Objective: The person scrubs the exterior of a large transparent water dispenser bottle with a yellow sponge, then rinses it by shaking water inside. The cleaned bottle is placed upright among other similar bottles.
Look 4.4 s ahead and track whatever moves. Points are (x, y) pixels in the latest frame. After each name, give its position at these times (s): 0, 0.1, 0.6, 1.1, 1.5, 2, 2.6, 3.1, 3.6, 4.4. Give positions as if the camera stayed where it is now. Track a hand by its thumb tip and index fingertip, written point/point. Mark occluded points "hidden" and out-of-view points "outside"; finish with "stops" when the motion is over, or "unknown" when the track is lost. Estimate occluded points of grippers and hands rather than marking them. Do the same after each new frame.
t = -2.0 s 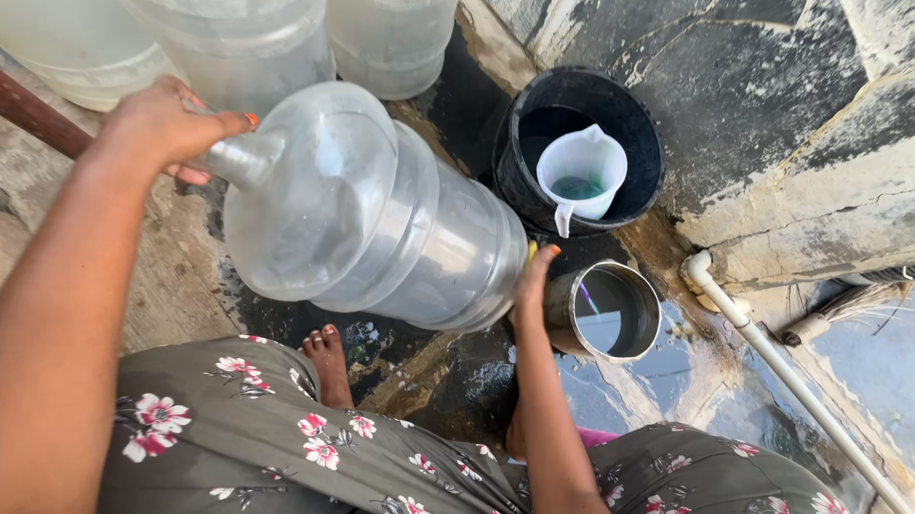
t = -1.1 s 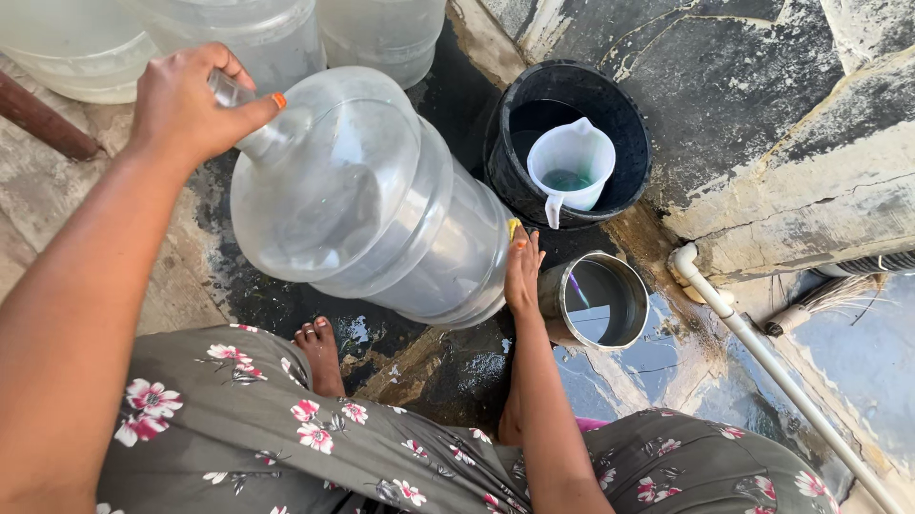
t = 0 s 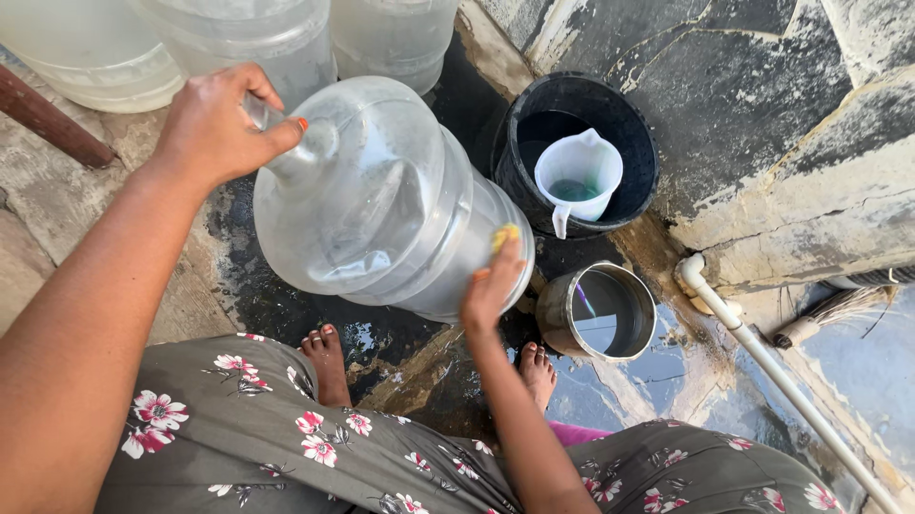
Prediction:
large transparent water bottle: (393, 203) (391, 201) (401, 207) (420, 229) (438, 246) (412, 279) (437, 277) (442, 247) (446, 239) (416, 231)
yellow sponge: (505, 237) (512, 231) (474, 163) (452, 250) (409, 218) (464, 160) (418, 140) (384, 246) (407, 259) (493, 207)
left hand: (300, 132)/(272, 108) (299, 130)/(270, 105) (307, 144)/(278, 111) (328, 138)/(292, 114) (350, 150)/(317, 133) (355, 176)/(355, 159) (396, 165)/(400, 147) (387, 159)/(384, 150) (379, 166)/(375, 160) (340, 150)/(333, 153)
right hand: (487, 259)/(515, 231) (491, 262)/(517, 228) (492, 191)/(482, 146) (412, 327)/(460, 238) (372, 316)/(390, 226) (414, 255)/(443, 177) (375, 252)/(379, 168) (291, 344)/(326, 256) (361, 368)/(380, 269) (380, 282)/(475, 190)

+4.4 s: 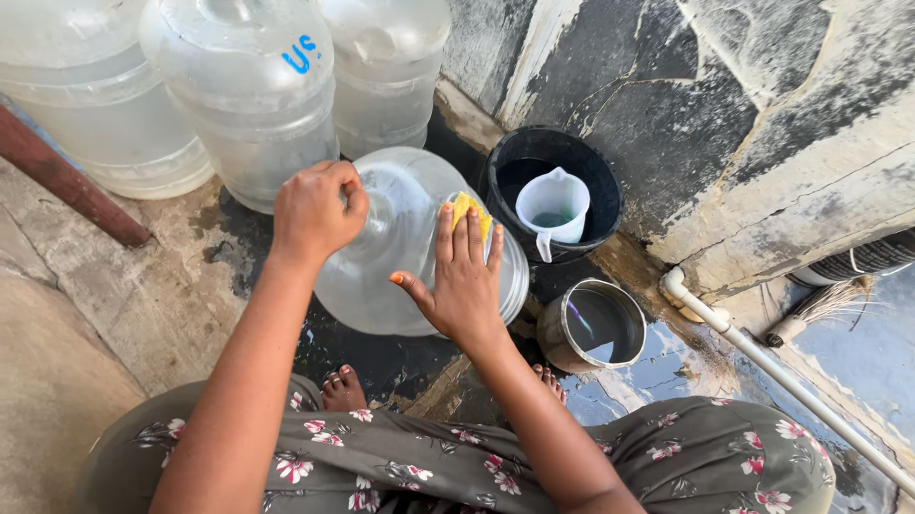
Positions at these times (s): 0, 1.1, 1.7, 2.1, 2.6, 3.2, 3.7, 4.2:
large transparent water bottle: (415, 243) (393, 225) (382, 237) (360, 253) (366, 265) (337, 257) (341, 238) (342, 242)
yellow sponge: (467, 216) (424, 277) (498, 249) (464, 240) (498, 267) (457, 305) hidden hidden
left hand: (356, 188)/(351, 192) (284, 180)/(285, 179) (249, 195)/(264, 200) (197, 204)/(186, 204) (245, 226)/(203, 237) (423, 242)/(406, 208) (421, 236)/(407, 201) (418, 233)/(405, 200)
right hand: (391, 277)/(454, 207) (376, 342)/(417, 276) (481, 256)/(494, 240) (449, 264)/(464, 236) (470, 271)/(488, 277) (431, 328)/(466, 298) (460, 246)/(434, 253) (464, 249)/(431, 258)

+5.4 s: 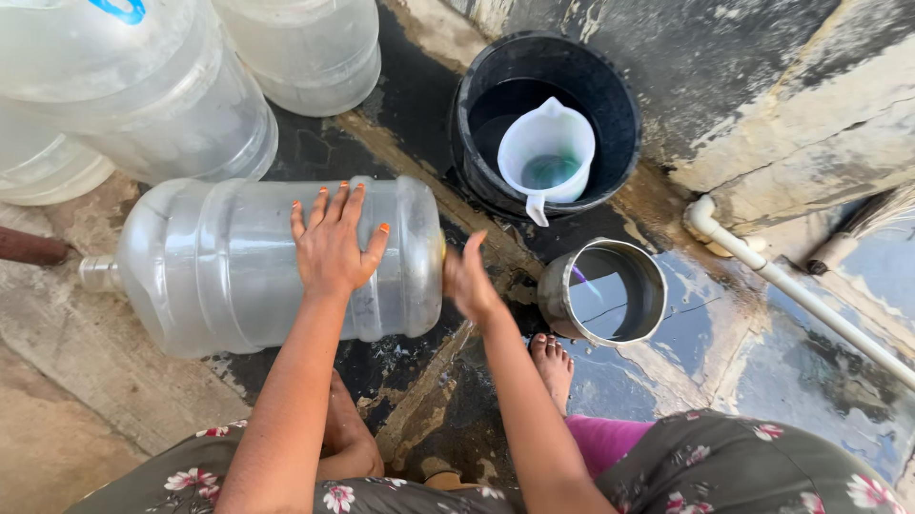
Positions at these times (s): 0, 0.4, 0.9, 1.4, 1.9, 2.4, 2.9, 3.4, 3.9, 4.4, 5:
large transparent water bottle: (277, 264) (275, 266) (314, 286) (341, 271) (347, 279) (345, 286) (341, 281) (340, 284) (351, 273) (350, 267) (356, 281)
yellow sponge: (445, 254) (423, 220) (446, 243) (455, 235) (258, 261) (362, 309) (316, 291) (267, 272) (392, 249) (514, 253) (505, 221)
left hand: (382, 230)/(358, 187) (381, 233)/(360, 189) (406, 246)/(403, 213) (253, 235)/(203, 207) (191, 229)/(207, 223) (219, 236)/(213, 224) (218, 251)/(212, 230) (174, 260)/(206, 230) (233, 254)/(211, 224) (221, 266)/(185, 233) (247, 250)/(196, 254)
right hand: (484, 238)/(425, 241) (390, 271)/(413, 220) (410, 280)/(419, 232) (420, 269)/(451, 220) (239, 324)/(233, 265) (328, 383)/(349, 304) (376, 175)/(418, 184) (265, 337)/(240, 283) (334, 293)/(384, 244) (468, 286)/(521, 244) (474, 227)/(522, 206)

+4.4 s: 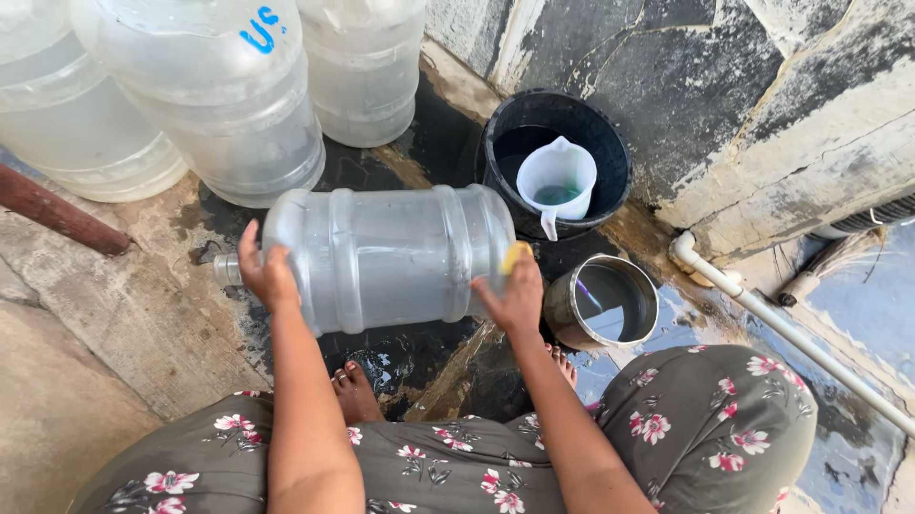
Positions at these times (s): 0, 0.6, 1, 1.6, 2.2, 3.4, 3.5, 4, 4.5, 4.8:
large transparent water bottle: (383, 258) (386, 271) (391, 271) (388, 271) (387, 271) (386, 268) (388, 269) (389, 266) (396, 280) (397, 280)
yellow sponge: (515, 257) (508, 231) (345, 259) (418, 274) (441, 239) (432, 266) (374, 301) (516, 254) (513, 227) (393, 256)
left hand: (283, 247)/(256, 221) (304, 237)/(259, 241) (305, 238)/(265, 239) (310, 237)/(269, 238) (309, 237)/(270, 239) (311, 233)/(265, 236) (314, 240)/(266, 237) (293, 261)/(264, 283) (320, 258)/(267, 253) (322, 251)/(271, 246)
right hand: (476, 283)/(520, 251) (485, 232)/(521, 223) (313, 315)/(319, 263) (386, 326)/(409, 268) (395, 270)/(436, 222) (386, 308)/(416, 260) (351, 370)/(354, 313) (472, 281)/(522, 248) (498, 231)/(520, 219) (354, 313)/(385, 259)

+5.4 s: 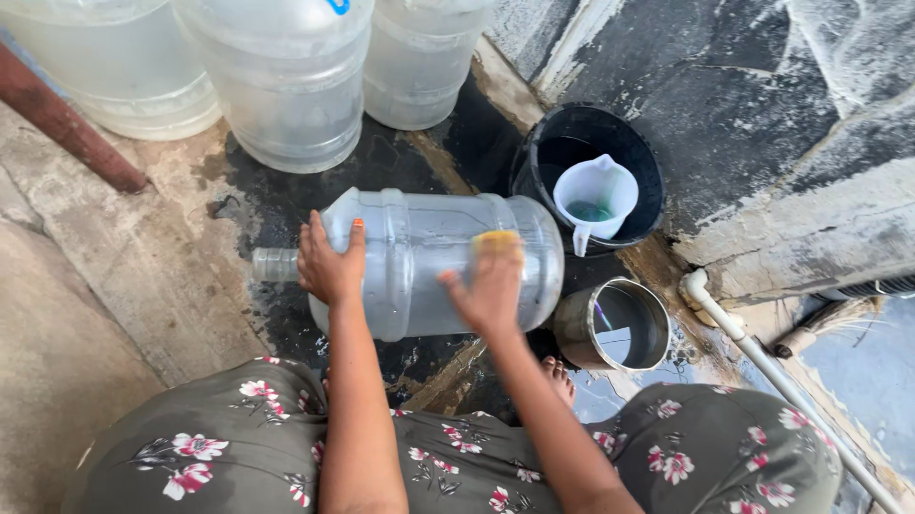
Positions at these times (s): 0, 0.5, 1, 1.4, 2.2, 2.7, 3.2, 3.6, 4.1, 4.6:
yellow sponge: (495, 243) (475, 244) (456, 245) (473, 255) (555, 269) (507, 229) (502, 223) (404, 256) (553, 263) (558, 257)
left hand: (363, 226)/(311, 212) (363, 225)/(315, 209) (358, 223)/(315, 206) (358, 220)/(314, 204) (332, 230)/(308, 231) (360, 232)/(307, 218) (363, 228)/(317, 215) (366, 226)/(320, 212) (362, 230)/(322, 216) (354, 241)/(306, 215)
right hand: (441, 275)/(483, 240) (386, 197)/(388, 186) (432, 293)/(444, 250) (423, 299)/(458, 257) (530, 265)/(548, 265) (452, 263)/(495, 226) (471, 248)/(499, 216) (372, 317)/(404, 267) (512, 292)/(555, 262) (544, 254)/(554, 262)

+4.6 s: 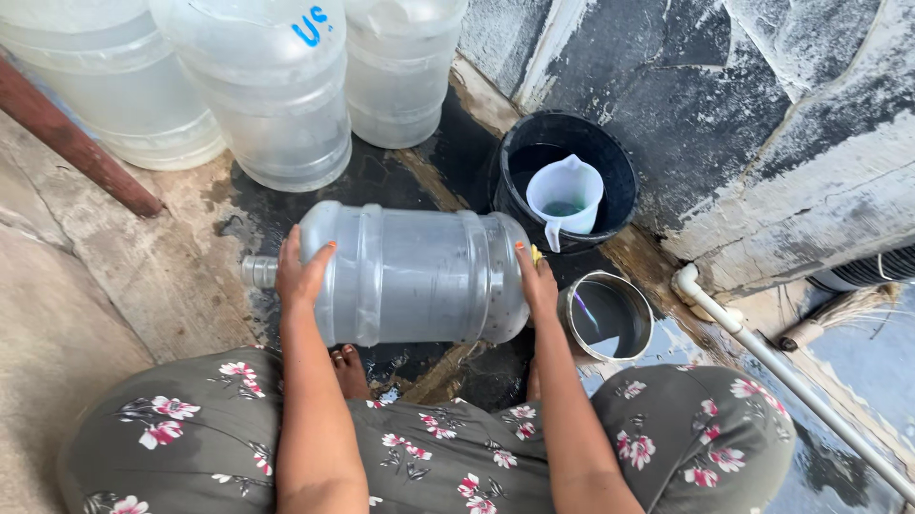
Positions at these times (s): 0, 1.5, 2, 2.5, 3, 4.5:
yellow sponge: (536, 256) (488, 208) (356, 291) (349, 217) (453, 219) (445, 240)
right hand: (520, 252)/(535, 261) (464, 209)/(487, 208) (350, 334)/(344, 294) (343, 244)/(344, 217) (416, 241)/(445, 220) (397, 281)/(434, 241)

